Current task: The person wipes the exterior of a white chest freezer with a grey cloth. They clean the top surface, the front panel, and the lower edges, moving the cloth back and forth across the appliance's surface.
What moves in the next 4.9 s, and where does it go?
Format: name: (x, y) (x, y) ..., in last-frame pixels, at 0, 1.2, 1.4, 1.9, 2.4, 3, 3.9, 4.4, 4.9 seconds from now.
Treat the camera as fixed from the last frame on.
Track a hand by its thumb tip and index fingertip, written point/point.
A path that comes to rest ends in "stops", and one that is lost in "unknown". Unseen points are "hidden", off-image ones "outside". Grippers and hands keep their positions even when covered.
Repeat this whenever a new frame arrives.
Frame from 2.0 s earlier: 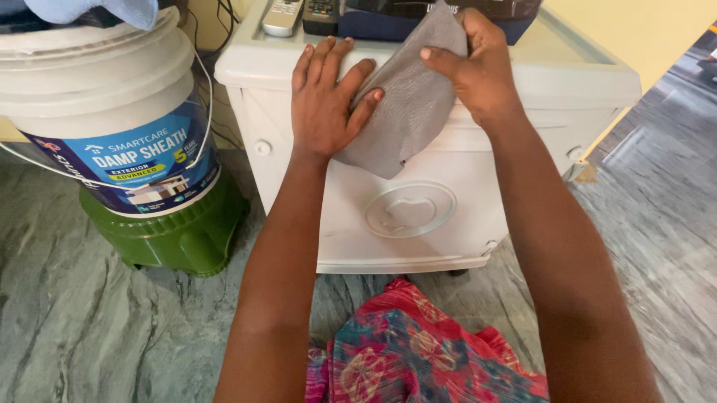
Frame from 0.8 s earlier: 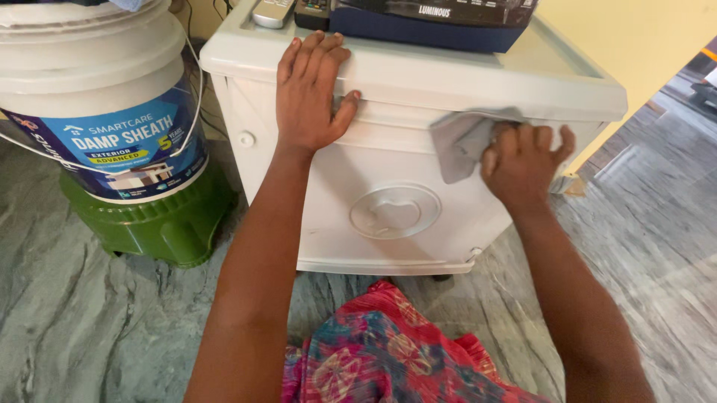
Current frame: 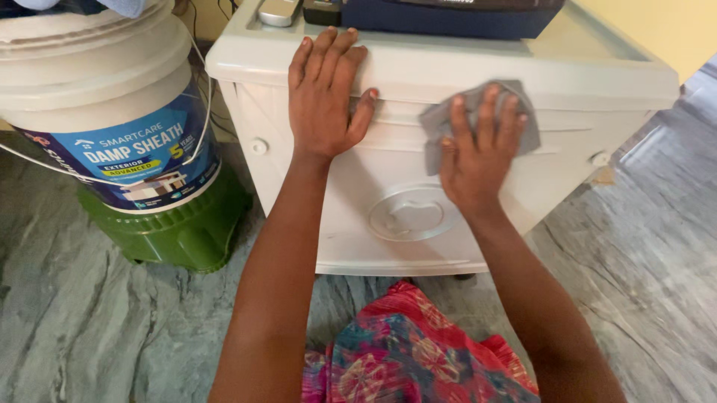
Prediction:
grey cloth: (479, 125) (512, 128) (435, 122) (454, 122) (580, 135) (418, 44) (607, 92) (554, 102) (383, 124)
right hand: (447, 134)/(455, 97) (469, 136)/(503, 103) (387, 136)/(412, 97) (407, 146)/(433, 103) (551, 137)/(596, 116) (377, 67)/(380, 34) (564, 79)/(576, 64) (494, 117)/(563, 77) (348, 166)/(331, 144)

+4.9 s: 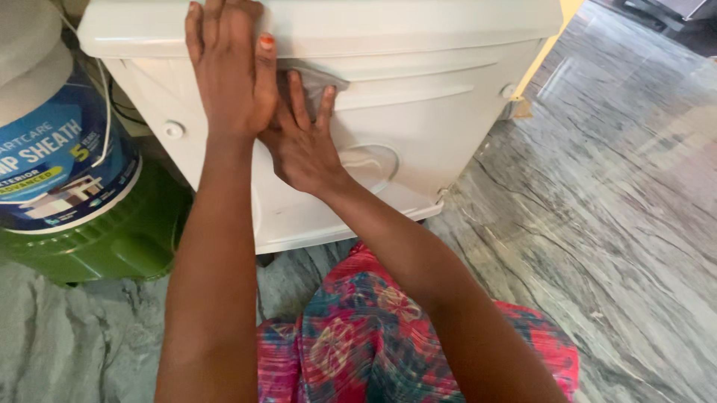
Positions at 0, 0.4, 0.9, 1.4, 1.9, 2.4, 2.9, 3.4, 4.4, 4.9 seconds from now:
grey cloth: (308, 87) (402, 112) (454, 146) (436, 189) (430, 185) (409, 225) (424, 224) (406, 232) (263, 263) (323, 259)
left hand: (267, 37)/(261, 9) (290, 49)/(260, 9) (274, 61)/(243, 35) unknown
right hand: (280, 138)/(257, 117) (374, 142)/(363, 122) (432, 166)/(442, 155) (423, 198)/(441, 185) (407, 201)/(421, 188) (398, 220)/(416, 219) (432, 215)/(424, 209) (416, 225)/(416, 222) (269, 293)/(260, 266) (321, 278)/(324, 250)

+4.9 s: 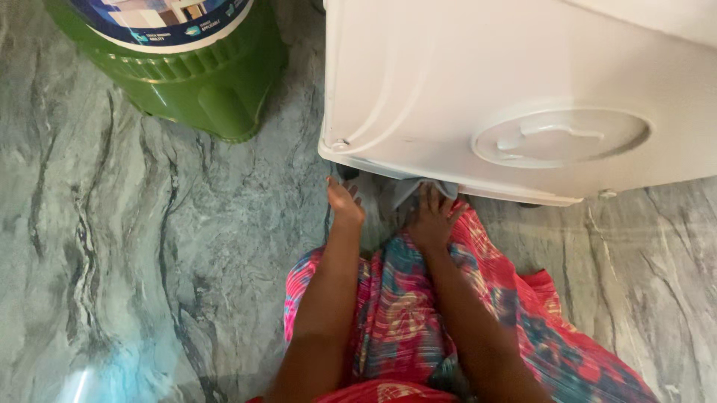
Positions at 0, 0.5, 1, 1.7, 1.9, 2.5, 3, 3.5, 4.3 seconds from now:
grey cloth: (421, 191) (414, 194) (414, 193) (418, 192) (419, 190) (423, 189) (382, 174) (420, 188) (423, 185)
left hand: (330, 180)/(338, 179) (336, 172)/(361, 173) (333, 171)/(357, 171) (336, 164)/(364, 169) (341, 163)/(367, 168) (377, 165)/(357, 169) (344, 162)/(343, 158) (360, 164)/(345, 154) (355, 159)/(348, 157)
right hand: (411, 210)/(426, 182) (410, 213)/(425, 183) (408, 214)/(423, 183) (410, 213)/(427, 187) (411, 213)/(427, 187) (397, 209)/(410, 191) (380, 202)/(386, 189) (401, 205)/(412, 180) (423, 199)/(414, 181)

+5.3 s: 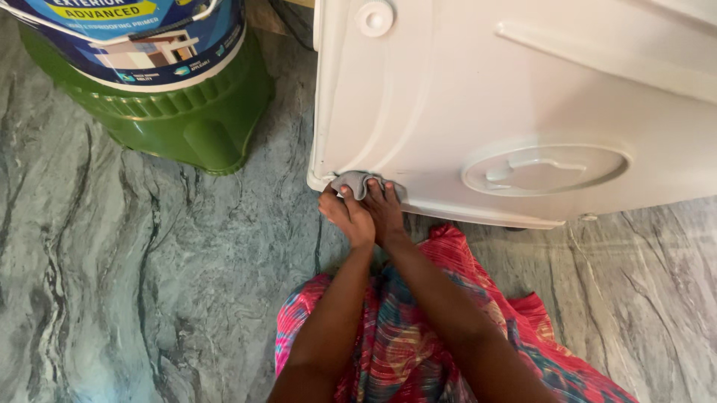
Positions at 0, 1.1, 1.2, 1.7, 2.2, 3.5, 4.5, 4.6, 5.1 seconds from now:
grey cloth: (363, 185) (424, 200) (437, 204) (458, 206) (391, 163) outside outside outside outside
left hand: (346, 187)/(336, 184) (412, 210)/(408, 183) (413, 210)/(409, 182) (414, 210)/(410, 180) (385, 192)/(372, 167) outside outside outside outside
right hand: (358, 214)/(354, 189) (404, 212)/(414, 189) (413, 216)/(429, 197) (433, 219)/(457, 201) (385, 182)/(387, 165) outside outside outside outside

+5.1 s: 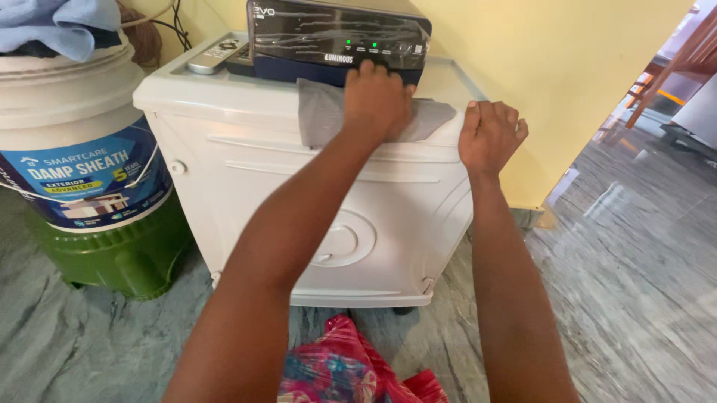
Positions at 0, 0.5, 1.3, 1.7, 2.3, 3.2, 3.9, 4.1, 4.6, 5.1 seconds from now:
grey cloth: (372, 115) (360, 120) (189, 110) (277, 101) (402, 125) (190, 111) (362, 133) (392, 135) (397, 132) (472, 126)
left hand: (407, 85)/(391, 86) (416, 118)/(397, 106) (220, 99)/(207, 77) (340, 138)/(320, 80) (448, 148)/(447, 104) (239, 111)/(217, 73) (416, 156)/(406, 109) (449, 157)/(439, 110) (333, 112)/(326, 76) (321, 106)/(310, 82)
right hand: (474, 107)/(474, 112) (472, 115)/(471, 115) (480, 118)/(479, 115) (481, 115)/(479, 111) (481, 120)/(481, 115) (483, 120)/(479, 118) (483, 119)/(487, 105) (467, 123)/(478, 98) (332, 127)/(342, 91) (438, 118)/(453, 105)

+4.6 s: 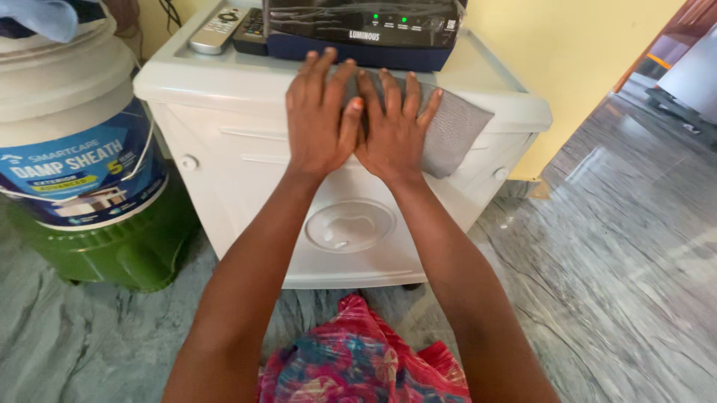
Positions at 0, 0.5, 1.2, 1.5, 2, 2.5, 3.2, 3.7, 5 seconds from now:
grey cloth: (423, 119) (497, 109) (419, 110) (407, 123) (490, 116) (486, 115) (396, 107) (493, 114) (470, 121)
left hand: (359, 102)/(349, 60) (344, 94)/(328, 66) (337, 92)/(323, 62) (338, 95)/(326, 65) (337, 96)/(323, 67) (336, 96)/(323, 67) (339, 104)/(314, 63) (332, 105)/(319, 78) (333, 102)/(317, 74)
right hand: (352, 115)/(363, 75) (462, 100)/(475, 85) (362, 124)/(387, 72) (335, 132)/(349, 77) (453, 143)/(492, 85) (424, 146)/(454, 78) (356, 147)/(351, 74) (472, 152)/(477, 88) (427, 140)/(451, 87)

